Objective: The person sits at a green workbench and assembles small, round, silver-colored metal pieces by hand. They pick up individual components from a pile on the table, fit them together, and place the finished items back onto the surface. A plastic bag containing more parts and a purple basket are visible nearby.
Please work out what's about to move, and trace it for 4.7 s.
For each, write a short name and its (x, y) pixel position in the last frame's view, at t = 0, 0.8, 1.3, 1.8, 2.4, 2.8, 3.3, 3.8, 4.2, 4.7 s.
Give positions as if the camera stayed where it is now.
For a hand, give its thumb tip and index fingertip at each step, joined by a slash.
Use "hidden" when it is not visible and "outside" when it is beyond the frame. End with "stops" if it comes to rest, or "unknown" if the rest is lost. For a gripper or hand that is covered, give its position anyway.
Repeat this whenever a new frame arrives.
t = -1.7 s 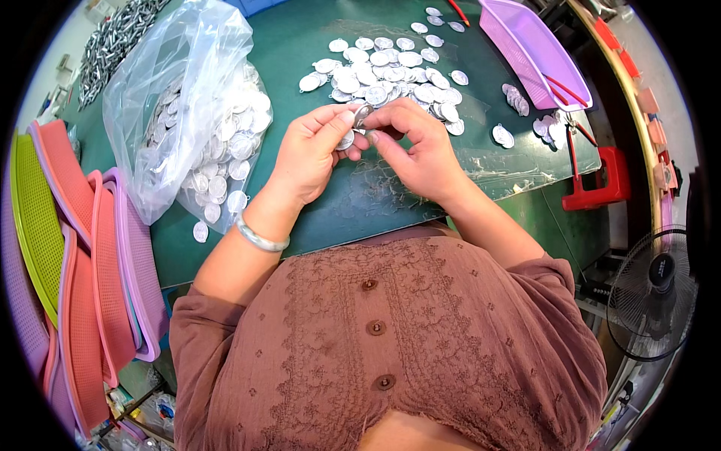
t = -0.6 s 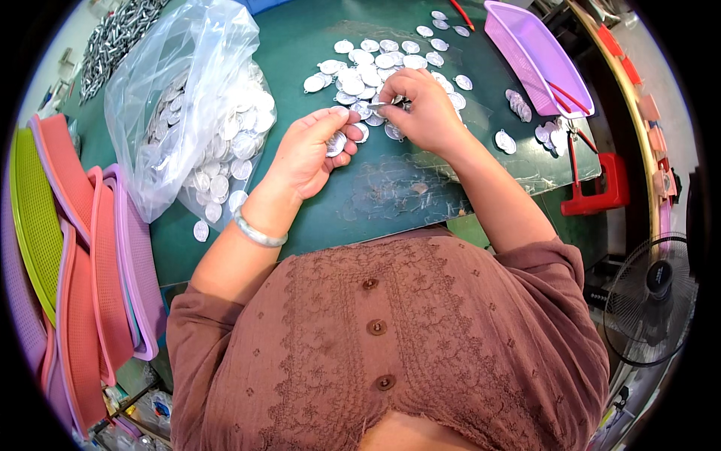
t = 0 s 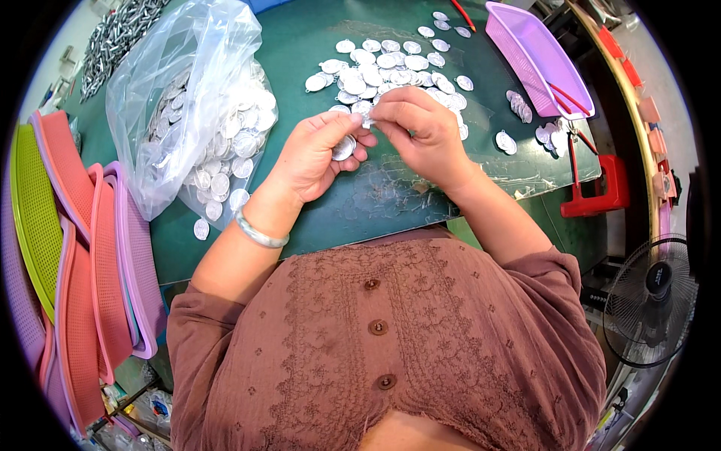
stack of silver medallions: (344, 148) (335, 131) (333, 129) (335, 131) (343, 145) (340, 147) (344, 148) (340, 147) stops
round silver medallion: hidden hidden hidden hidden hidden (377, 109) (364, 120) (361, 116) (358, 126) hidden
left hand: (355, 117)/(364, 123) (367, 124)/(368, 119) (364, 125)/(367, 113) (365, 123)/(371, 111) (350, 127)/(363, 116) (355, 116)/(362, 115) (357, 115)/(365, 115) (345, 111)/(366, 113) (341, 116)/(361, 119) (336, 116)/(351, 130)
right hand: (384, 122)/(376, 114) (389, 122)/(386, 115) (388, 128)/(389, 120) (383, 135)/(386, 128) (394, 92)/(394, 84) (386, 96)/(381, 100) (374, 124)/(368, 113) (382, 112)/(381, 98) (396, 124)/(393, 103) (390, 120)/(392, 109)

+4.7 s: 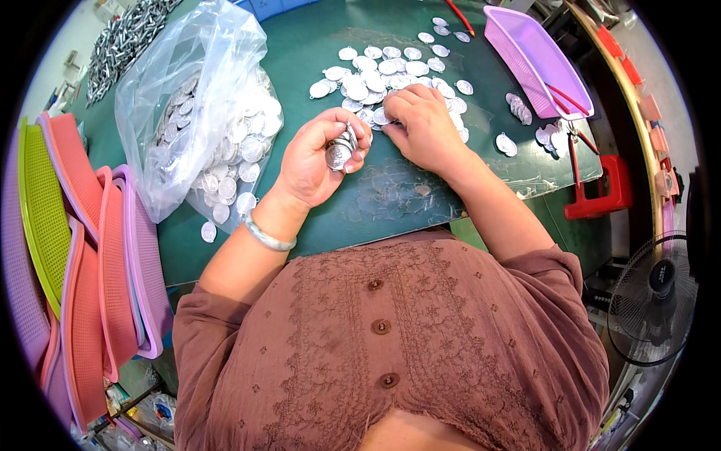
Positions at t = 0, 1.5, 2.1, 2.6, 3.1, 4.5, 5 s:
round silver medallion: (382, 117) (371, 120) (367, 119) hidden hidden hidden hidden
round silver medallion: hidden hidden hidden hidden hidden (389, 110) (372, 116)
left hand: (339, 122)/(354, 135) (352, 118)/(362, 121) (370, 132)/(375, 109) (342, 113)/(350, 123) (352, 126)/(359, 121) (365, 129)/(369, 128) (359, 123)/(363, 124)
right hand: (392, 125)/(394, 114) (392, 119)/(383, 121) (383, 137)/(384, 128) (404, 117)/(404, 104) (400, 121)/(398, 116) (404, 111)/(399, 100) (393, 115)/(384, 110)

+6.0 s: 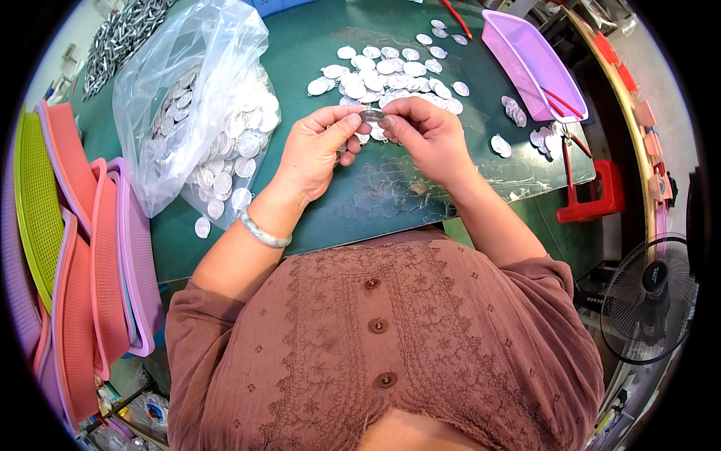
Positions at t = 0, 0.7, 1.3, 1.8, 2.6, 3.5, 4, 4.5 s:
round silver medallion: (372, 115) (355, 121) hidden hidden hidden hidden hidden hidden
left hand: (355, 117)/(364, 110) (348, 109)/(366, 110) (348, 118)/(359, 120) (346, 112)/(354, 118) (357, 120)/(360, 116) (357, 121)/(365, 121) (356, 121)/(363, 126) (361, 126)/(365, 128)
right hand: (389, 123)/(385, 115) (380, 121)/(375, 109) (381, 88)/(376, 77) (380, 94)/(370, 91) (382, 123)/(377, 118) (383, 123)/(380, 119) (391, 113)/(387, 119) (391, 109)/(387, 115)

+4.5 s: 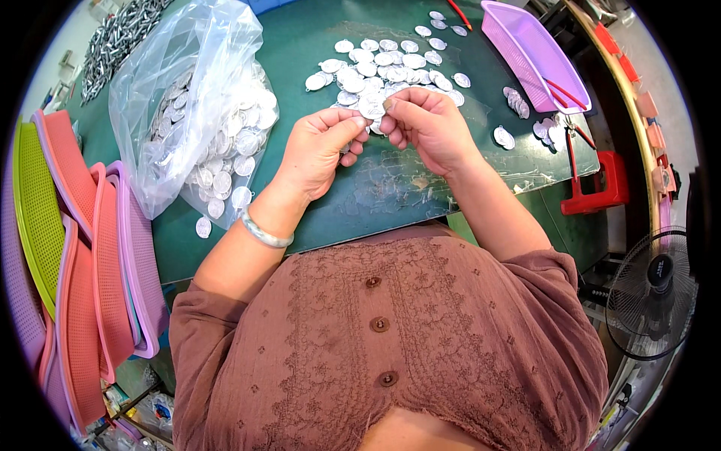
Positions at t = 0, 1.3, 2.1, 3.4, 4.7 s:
right hand: (390, 102)/(386, 108) (389, 110)/(384, 117) (392, 119)/(386, 124) (390, 133)/(388, 114) (385, 128)/(383, 126)

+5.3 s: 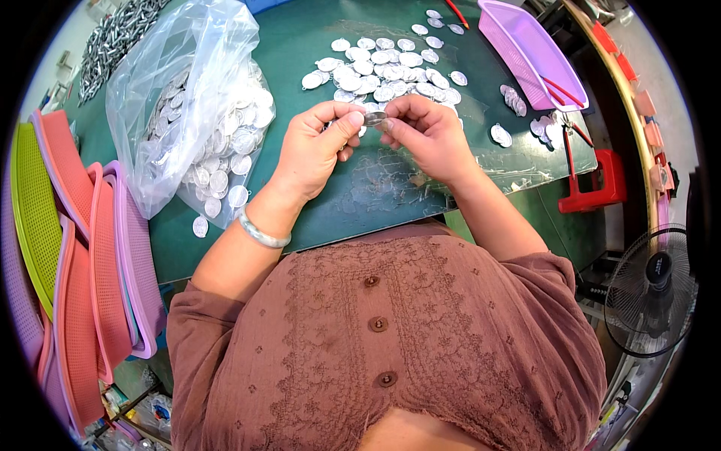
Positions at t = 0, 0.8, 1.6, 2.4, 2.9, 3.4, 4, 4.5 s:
round silver medallion: (374, 117) (339, 128) hidden hidden hidden hidden hidden hidden
left hand: (360, 117)/(365, 114) (324, 93)/(361, 112) (351, 117)/(364, 113) (351, 113)/(359, 116) (351, 116)/(359, 117) (347, 107)/(360, 121) (345, 113)/(364, 103) (347, 119)/(353, 112)
right hand: (388, 123)/(384, 119) (379, 134)/(362, 127) (390, 97)/(390, 89) (383, 118)/(378, 118) (387, 114)/(380, 115) (385, 120)/(383, 119) (386, 123)/(385, 114) (390, 127)/(391, 109)

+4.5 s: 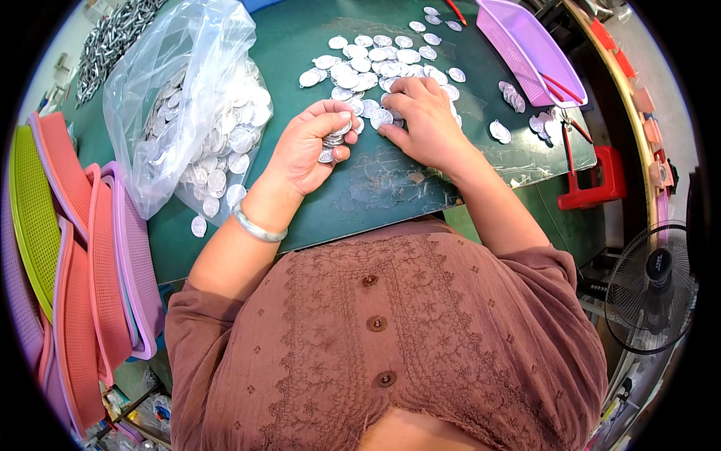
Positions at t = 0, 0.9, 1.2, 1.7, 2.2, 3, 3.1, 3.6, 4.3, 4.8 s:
stack of silver medallions: (335, 138) (339, 149) (340, 145) (341, 144) (339, 144) (340, 145) (339, 144) (337, 143) (273, 102) hidden
round silver medallion: (382, 118) (367, 116) (365, 111) (370, 111) (371, 113) (369, 110) (368, 111) (359, 122) (291, 88) hidden
left hand: (345, 116)/(351, 109) (357, 122)/(358, 121) (357, 120)/(356, 117) (352, 116)/(358, 116) (350, 115)/(359, 120) (352, 117)/(360, 118) (349, 115)/(361, 116) (342, 106)/(366, 108) (290, 85)/(294, 64) (180, 59)/(177, 50)
right hand: (389, 124)/(389, 106) (384, 117)/(378, 112) (386, 119)/(378, 114) (388, 115)/(382, 112) (389, 111)/(382, 113) (387, 117)/(384, 113) (389, 117)/(384, 110) (377, 134)/(371, 117) (431, 100)/(423, 89) (417, 118)/(411, 99)

